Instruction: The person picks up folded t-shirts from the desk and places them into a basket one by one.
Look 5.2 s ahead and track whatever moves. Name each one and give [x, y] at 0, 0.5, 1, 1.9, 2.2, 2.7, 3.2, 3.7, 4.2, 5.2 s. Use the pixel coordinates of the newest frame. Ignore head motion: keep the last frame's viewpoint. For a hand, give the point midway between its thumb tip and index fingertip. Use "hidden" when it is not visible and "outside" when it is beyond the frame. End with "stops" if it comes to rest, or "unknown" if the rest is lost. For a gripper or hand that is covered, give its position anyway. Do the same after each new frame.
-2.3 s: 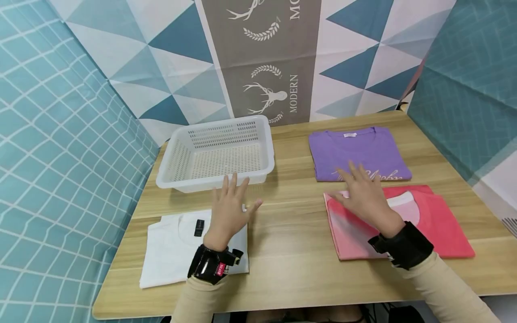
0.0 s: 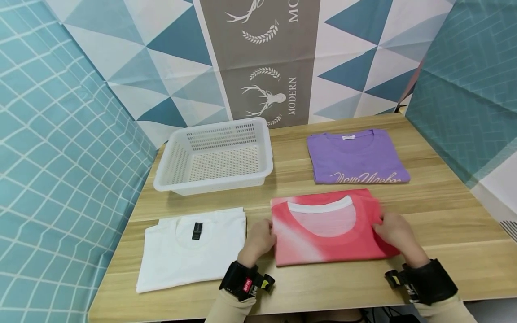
pink and red folded t-shirt: [330, 229] [308, 230] [307, 230] [307, 231] [307, 230] [307, 230] [309, 229] [307, 229] [302, 225] [267, 194]
left hand: [269, 237] [247, 238] [244, 225] [249, 218] [250, 218] [254, 218] [253, 222] [252, 222] [248, 221] [204, 190]
right hand: [376, 227] [350, 225] [348, 215] [346, 211] [345, 211] [342, 213] [341, 209] [348, 212] [346, 210] [317, 178]

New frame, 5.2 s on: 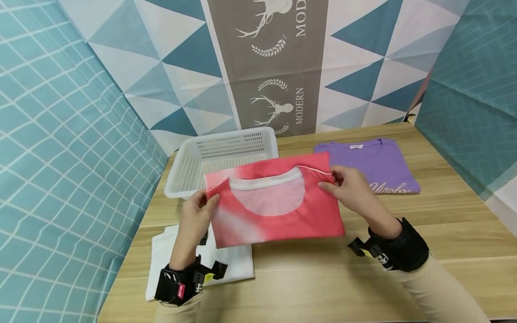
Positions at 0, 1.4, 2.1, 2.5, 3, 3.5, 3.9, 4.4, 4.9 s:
pink and red folded t-shirt: [273, 201] [225, 161] [215, 149] [213, 148] [217, 155] [219, 162] [221, 164] [222, 167] [224, 168]
left hand: [212, 196] [163, 156] [156, 140] [155, 140] [164, 147] [170, 157] [173, 162] [176, 169] [184, 169]
right hand: [323, 186] [268, 142] [257, 130] [252, 131] [254, 138] [256, 151] [255, 155] [253, 157] [249, 161]

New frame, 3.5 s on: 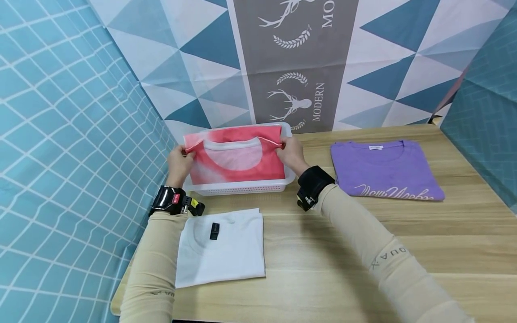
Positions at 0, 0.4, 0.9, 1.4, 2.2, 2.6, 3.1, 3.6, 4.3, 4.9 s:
pink and red folded t-shirt: [235, 157] [236, 159] [237, 162] [239, 164] [242, 165] stops
left hand: [185, 150] [188, 155] [190, 162] [198, 163] [208, 162] [212, 161] [209, 160] [210, 158] [216, 162] [192, 208]
right hand: [273, 148] [272, 152] [270, 154] [265, 157] [261, 158] [263, 159] [262, 165] [261, 164] [253, 162] [249, 212]

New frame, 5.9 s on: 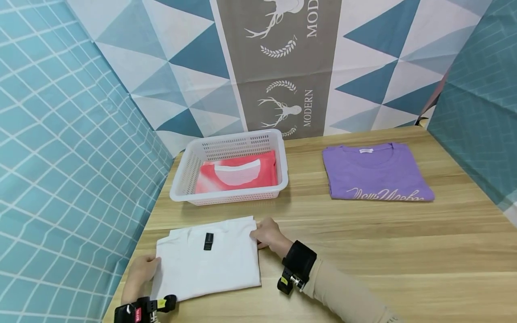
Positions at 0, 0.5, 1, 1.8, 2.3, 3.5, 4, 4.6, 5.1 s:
white folded t-shirt: [208, 257] [211, 258] [228, 256] [229, 255] [243, 253] [273, 247] [304, 247] [307, 248] [309, 247]
left hand: [150, 264] [156, 265] [171, 264] [178, 254] [191, 251] [225, 238] [254, 235] [261, 234] [260, 233]
right hand: [249, 238] [253, 239] [273, 232] [258, 233] [275, 229] [305, 230] [337, 232] [341, 234] [342, 231]

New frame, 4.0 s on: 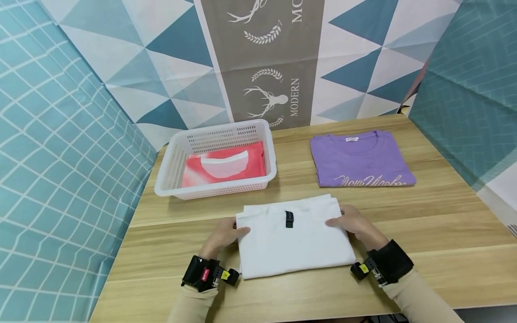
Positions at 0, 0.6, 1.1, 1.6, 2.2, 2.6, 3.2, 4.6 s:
white folded t-shirt: [293, 237] [297, 238] [299, 236] [299, 230] [297, 225] [295, 218] [294, 210] [229, 164]
left hand: [243, 228] [251, 226] [250, 226] [250, 223] [247, 224] [243, 220] [238, 213] [167, 164]
right hand: [325, 221] [329, 222] [330, 219] [335, 214] [336, 213] [335, 206] [336, 198] [276, 146]

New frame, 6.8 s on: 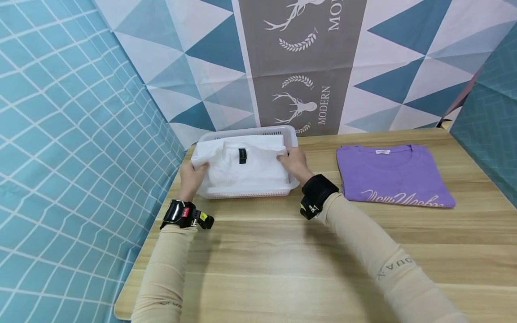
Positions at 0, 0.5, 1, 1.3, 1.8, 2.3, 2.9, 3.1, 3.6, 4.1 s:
left hand: [198, 161] [202, 165] [209, 166] [209, 165] [210, 165] [220, 169] [277, 195] [297, 198] [330, 192] [340, 186]
right hand: [275, 155] [271, 160] [267, 165] [268, 162] [269, 162] [274, 169] [314, 191] [326, 197] [360, 194] [426, 198]

